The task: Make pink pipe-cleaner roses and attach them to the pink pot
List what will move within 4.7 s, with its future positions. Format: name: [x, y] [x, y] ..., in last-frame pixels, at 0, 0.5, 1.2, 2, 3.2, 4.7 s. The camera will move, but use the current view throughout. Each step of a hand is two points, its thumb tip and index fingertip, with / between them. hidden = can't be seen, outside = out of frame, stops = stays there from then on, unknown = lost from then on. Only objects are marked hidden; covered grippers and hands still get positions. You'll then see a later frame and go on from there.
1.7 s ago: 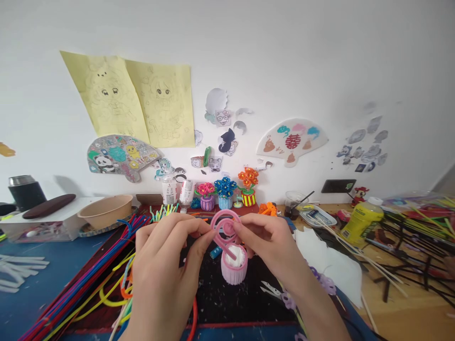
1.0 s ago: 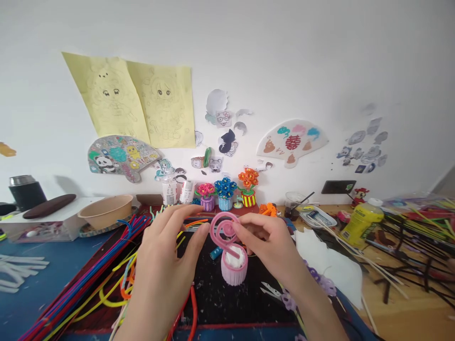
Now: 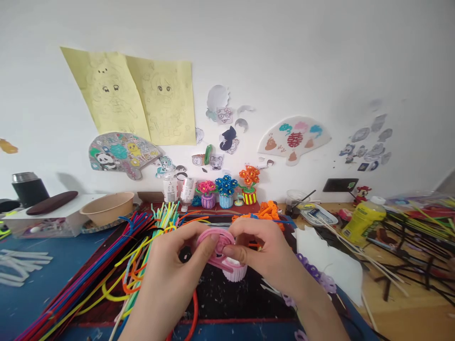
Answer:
pink pipe-cleaner spiral: [217, 243] [219, 236] [220, 238] [224, 242] [225, 236] [222, 232]
left hand: [218, 234]/[218, 253] [219, 232]/[225, 241] [227, 241]/[226, 248] [229, 242]/[229, 248] [234, 244]/[229, 256] [236, 237]/[233, 245]
right hand: [217, 250]/[223, 255] [223, 242]/[227, 246] [230, 238]/[234, 247] [237, 229]/[234, 239] [236, 234]/[242, 248] [230, 234]/[234, 240]

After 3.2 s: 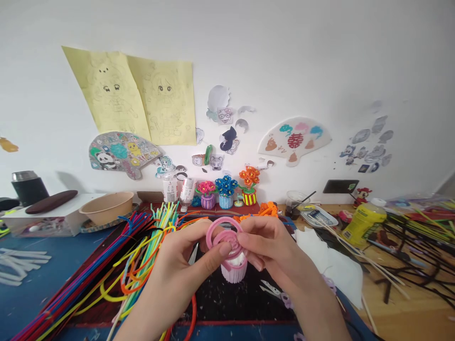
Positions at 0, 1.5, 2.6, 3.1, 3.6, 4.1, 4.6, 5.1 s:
pink pipe-cleaner spiral: [225, 237] [221, 233] [215, 236] [214, 238] [213, 237] [214, 236] [213, 237] [214, 231]
left hand: [233, 245]/[228, 257] [236, 238]/[232, 247] [231, 241]/[231, 241] [231, 245]/[231, 244] [230, 244]/[229, 239] [231, 241]/[231, 240] [234, 242]/[233, 242] [229, 235]/[228, 233]
right hand: [236, 235]/[242, 249] [229, 235]/[233, 241] [228, 237]/[222, 222] [225, 242]/[218, 217] [224, 240]/[217, 218] [227, 236]/[219, 216] [227, 239]/[216, 218] [226, 230]/[223, 226]

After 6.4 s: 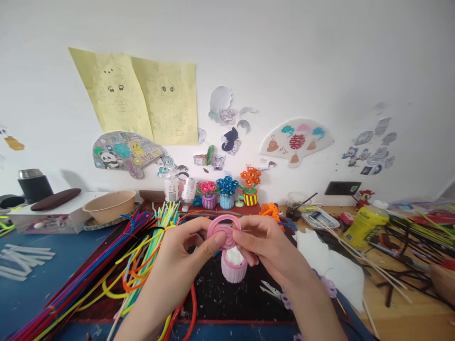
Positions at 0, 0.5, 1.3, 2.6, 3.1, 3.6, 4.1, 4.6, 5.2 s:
pink pipe-cleaner spiral: [225, 231] [224, 230] [226, 235] [230, 241] [230, 232] [229, 228] [229, 237] [230, 232] [234, 234]
left hand: [228, 235]/[230, 239] [223, 227]/[225, 229] [223, 229]/[221, 236] [226, 237]/[224, 248] [224, 233]/[223, 238] [224, 229]/[222, 235] [222, 231]/[221, 238] [225, 232]/[226, 238] [227, 234]/[230, 242]
right hand: [230, 234]/[233, 241] [220, 239]/[225, 241] [218, 245]/[221, 244] [221, 247]/[222, 244] [225, 231]/[225, 232] [226, 229]/[225, 229] [222, 238]/[223, 232] [228, 226]/[229, 225] [233, 225]/[233, 224]

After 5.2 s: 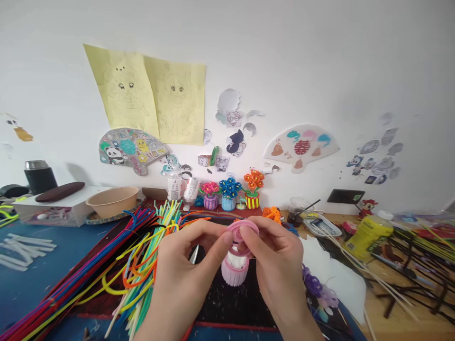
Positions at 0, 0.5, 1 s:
pink pipe-cleaner spiral: [242, 235] [233, 234] [237, 246]
left hand: [235, 235]/[238, 243] [231, 231]/[228, 235] [234, 236]/[234, 249]
right hand: [240, 226]/[240, 226] [243, 219]/[236, 232] [230, 243]/[225, 239]

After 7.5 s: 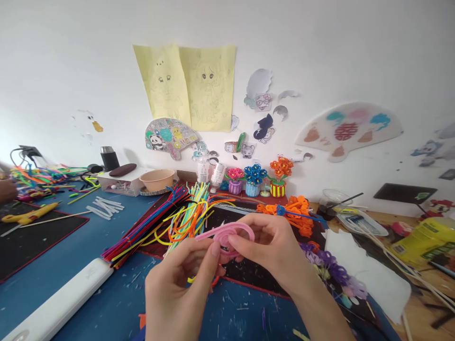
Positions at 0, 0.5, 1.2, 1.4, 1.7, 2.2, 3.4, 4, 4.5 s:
pink pipe-cleaner spiral: [230, 240] [224, 235] [227, 239] [230, 246] [231, 248] [232, 252] [262, 212] [273, 202] [274, 201]
left hand: [223, 249]/[221, 244] [216, 242]/[214, 239] [224, 245]/[220, 240] [231, 253]/[226, 245] [233, 256]/[229, 248] [233, 252]/[230, 253] [263, 212]/[258, 220] [272, 200]/[266, 209] [274, 198]/[268, 208]
right hand: [224, 240]/[226, 237] [219, 241]/[219, 240] [222, 242]/[224, 245] [225, 246]/[230, 246] [226, 247]/[235, 251] [226, 264]/[231, 257] [263, 203]/[259, 202] [269, 208]/[268, 195] [268, 208]/[266, 196]

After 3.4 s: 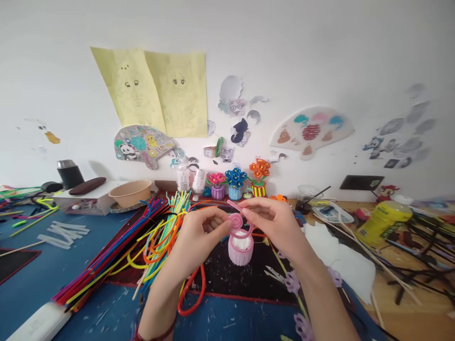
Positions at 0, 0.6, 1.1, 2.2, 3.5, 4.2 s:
pink pipe-cleaner spiral: [239, 221] [248, 210] [249, 209] [251, 209] stops
left hand: [239, 222]/[236, 229] [246, 208]/[242, 217] [248, 206]/[244, 217] stops
right hand: [239, 212]/[236, 210] [244, 217]/[244, 202] [244, 217]/[242, 204] [253, 204]/[251, 201] [246, 210]/[244, 211] [249, 216]/[248, 212]

